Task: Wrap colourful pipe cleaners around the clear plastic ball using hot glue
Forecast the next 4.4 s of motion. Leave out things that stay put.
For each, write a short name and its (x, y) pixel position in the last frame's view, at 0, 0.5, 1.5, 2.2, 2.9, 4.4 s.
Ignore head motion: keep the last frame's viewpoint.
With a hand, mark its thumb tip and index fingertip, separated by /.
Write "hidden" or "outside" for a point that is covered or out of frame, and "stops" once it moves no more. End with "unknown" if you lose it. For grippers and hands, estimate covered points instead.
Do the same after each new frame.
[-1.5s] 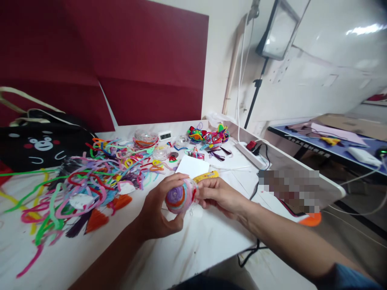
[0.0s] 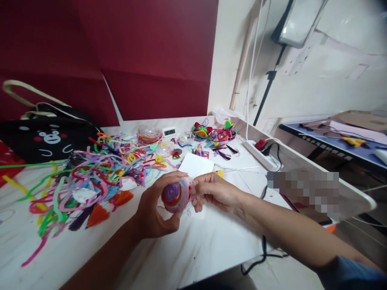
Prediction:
clear plastic ball wrapped in pipe cleaners: (177, 195) (182, 195) (185, 197) (183, 196) (185, 199) (182, 189)
left hand: (177, 208)/(182, 180) (181, 210)/(185, 179) (186, 210)/(188, 182) (184, 209)/(188, 181) (185, 213)/(190, 184) (187, 197)/(176, 172)
right hand: (190, 196)/(194, 197) (194, 195)/(197, 197) (196, 194)/(197, 194) (193, 193)/(195, 192) (198, 195)/(199, 194) (191, 201)/(192, 205)

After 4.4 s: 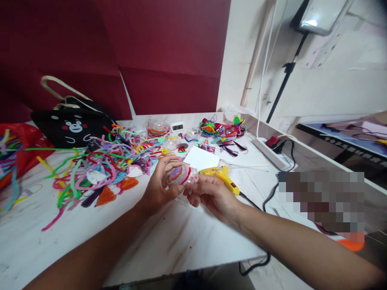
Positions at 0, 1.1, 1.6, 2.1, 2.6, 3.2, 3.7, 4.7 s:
clear plastic ball wrapped in pipe cleaners: (181, 176) (183, 172) (186, 170) (186, 174) (176, 171) (183, 175) (185, 178) (188, 193)
left hand: (186, 185)/(178, 161) (188, 178)/(178, 161) (188, 175)/(182, 161) (188, 172)/(185, 166) (177, 162)/(178, 163) (182, 167)/(187, 169) (182, 173)/(190, 174) (184, 196)/(200, 187)
right hand: (188, 187)/(189, 191) (188, 182)/(188, 187) (186, 183)/(187, 186) (180, 189)/(182, 188) (182, 179)/(184, 188) (189, 152)/(198, 157) (170, 143)/(184, 146) (142, 146)/(135, 145)

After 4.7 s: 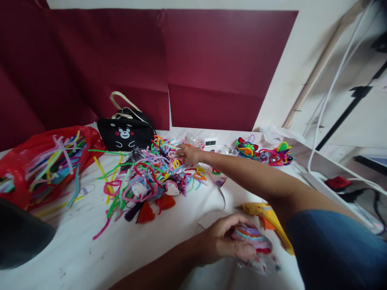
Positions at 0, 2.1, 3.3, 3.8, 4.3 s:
clear plastic ball wrapped in pipe cleaners: (253, 244) (260, 258) (257, 252) (253, 246) (248, 229)
red pipe cleaner: hidden (171, 126) (206, 123) (233, 148) (256, 174)
left hand: (259, 257)/(261, 235) outside/(262, 248) (270, 278)/(257, 237) (269, 270)/(256, 232) (254, 241)/(247, 216)
right hand: (181, 160)/(174, 157) (176, 118)/(170, 113) (228, 83)/(231, 74) (258, 119)/(263, 111) (285, 161)/(285, 159)

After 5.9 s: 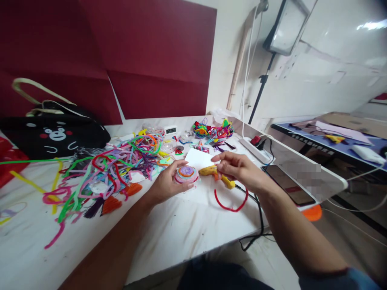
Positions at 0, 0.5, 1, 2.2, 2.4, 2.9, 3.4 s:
clear plastic ball wrapped in pipe cleaners: hidden (186, 176) (188, 178) (189, 187) (193, 192) (189, 157) (201, 145)
yellow hot glue gun: (213, 172) (213, 172) (213, 172) (217, 168) (228, 161) (226, 144) (229, 138)
red pipe cleaner: (235, 210) (261, 210) (257, 201) (264, 183) stops
right hand: (213, 167)/(213, 163) (236, 186)/(235, 179) (236, 182)/(233, 180) (222, 177)/(225, 174) (231, 169)/(235, 169) (227, 151)/(232, 154) (229, 147)/(234, 149)

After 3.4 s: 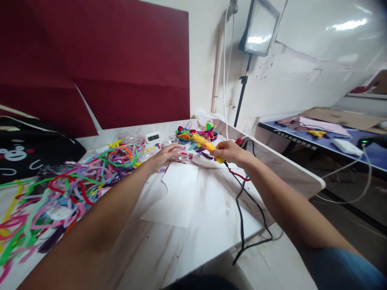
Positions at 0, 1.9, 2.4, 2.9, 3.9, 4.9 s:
clear plastic ball wrapped in pipe cleaners: (180, 154) (152, 187) (145, 181) (150, 184) (161, 192) (158, 190)
yellow hot glue gun: (207, 146) (191, 171) stops
red pipe cleaner: (241, 176) hidden (207, 177) (210, 211) (203, 226) (205, 220)
left hand: (184, 153)/(182, 149) (152, 193)/(154, 177) (141, 185)/(145, 173) unknown
right hand: (208, 154)/(214, 157) (168, 159)/(171, 153) (176, 143)/(175, 148) (159, 278)/(161, 257) (179, 192)/(173, 199) (173, 179)/(178, 185)

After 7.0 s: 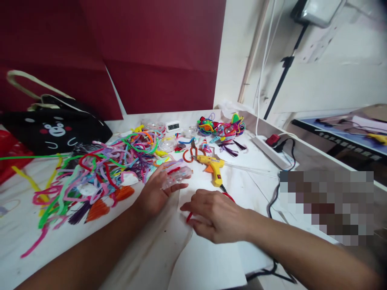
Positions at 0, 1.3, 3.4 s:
red pipe cleaner: (229, 197) (229, 234) (194, 212)
left hand: (169, 170)/(178, 165) (184, 181)/(180, 167) (161, 160)/(169, 156)
right hand: (188, 223)/(180, 215) (194, 185)/(191, 186) (205, 168)/(206, 165)

